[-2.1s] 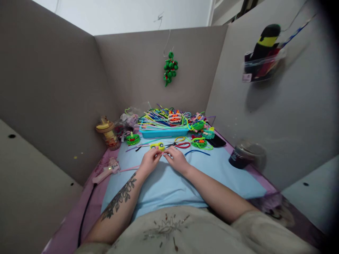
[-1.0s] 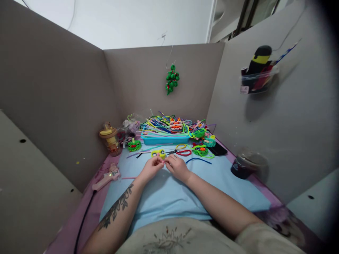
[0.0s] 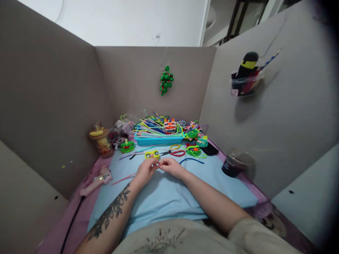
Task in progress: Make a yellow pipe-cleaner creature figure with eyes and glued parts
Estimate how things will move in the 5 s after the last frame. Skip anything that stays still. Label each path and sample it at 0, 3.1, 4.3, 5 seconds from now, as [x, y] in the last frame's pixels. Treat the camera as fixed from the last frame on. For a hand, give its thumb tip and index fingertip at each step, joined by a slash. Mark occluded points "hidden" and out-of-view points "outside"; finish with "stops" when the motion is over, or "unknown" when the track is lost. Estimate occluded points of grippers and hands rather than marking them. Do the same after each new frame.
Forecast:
pink pipe cleaner: [131, 176] [134, 165] [133, 167] [132, 170]

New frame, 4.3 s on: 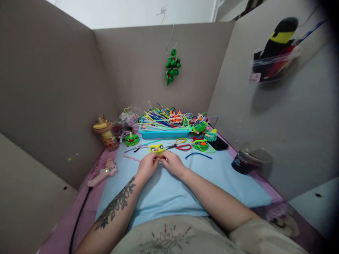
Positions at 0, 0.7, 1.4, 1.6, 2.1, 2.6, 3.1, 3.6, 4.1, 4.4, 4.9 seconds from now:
pink pipe cleaner: [137, 160] [136, 164] [135, 168] [135, 168] [134, 169] [137, 161] [138, 158] [137, 160] [138, 160] [142, 156] [138, 159]

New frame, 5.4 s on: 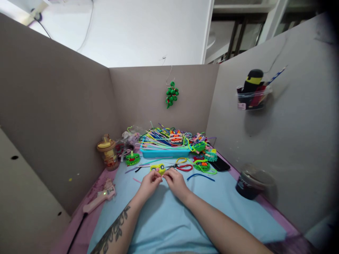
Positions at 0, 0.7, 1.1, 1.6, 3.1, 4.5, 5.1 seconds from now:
pink pipe cleaner: [139, 181] [139, 183] [138, 184] [137, 183] [161, 179] [163, 178] [163, 176]

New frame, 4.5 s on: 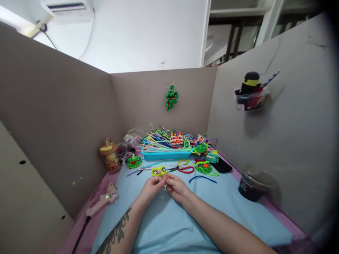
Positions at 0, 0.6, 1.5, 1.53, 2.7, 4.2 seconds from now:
left hand: [166, 180]/[164, 186] [164, 180]/[163, 184] [166, 181]/[164, 186] [166, 181]/[164, 186] [163, 181]/[164, 186] [162, 181]/[164, 179]

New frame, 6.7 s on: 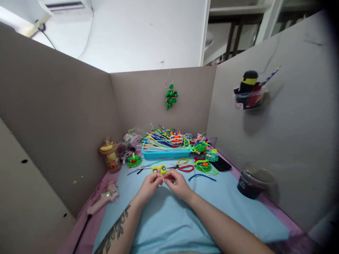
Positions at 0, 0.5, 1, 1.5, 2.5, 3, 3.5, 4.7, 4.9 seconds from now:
pink pipe cleaner: [162, 179] [163, 183] [162, 182] [163, 177] [164, 178] [165, 180] [164, 178] [165, 167] [163, 167]
left hand: [164, 178]/[164, 182] [165, 186]/[165, 188] [165, 184]/[163, 187] [163, 179]/[162, 177] [162, 180]/[164, 182] [165, 183]/[167, 186] [164, 178]/[162, 180] stops

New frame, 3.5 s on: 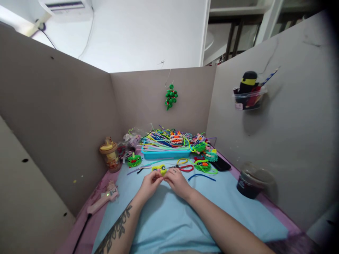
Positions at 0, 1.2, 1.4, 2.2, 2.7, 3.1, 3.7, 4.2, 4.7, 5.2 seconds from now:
pink pipe cleaner: [164, 178] [165, 167] [163, 167] [158, 179] [159, 169] [161, 167] [162, 170] [165, 170] [168, 173] [165, 175]
left hand: [163, 178]/[162, 179] [163, 180]/[163, 181] [162, 179]/[161, 181] [164, 179]/[165, 182] [163, 177]/[166, 178] [164, 176]/[165, 175] [165, 176]/[168, 181] [165, 177]/[168, 177] [167, 181]/[169, 181] [165, 179]/[168, 180]
right hand: [165, 178]/[164, 180] [163, 178]/[166, 183] [163, 178]/[166, 183] [166, 180]/[162, 180] [164, 176]/[165, 177] [166, 174]/[169, 172] [169, 179]/[167, 181] [168, 176]/[167, 175] [167, 173]/[170, 177] [165, 175]/[168, 177]

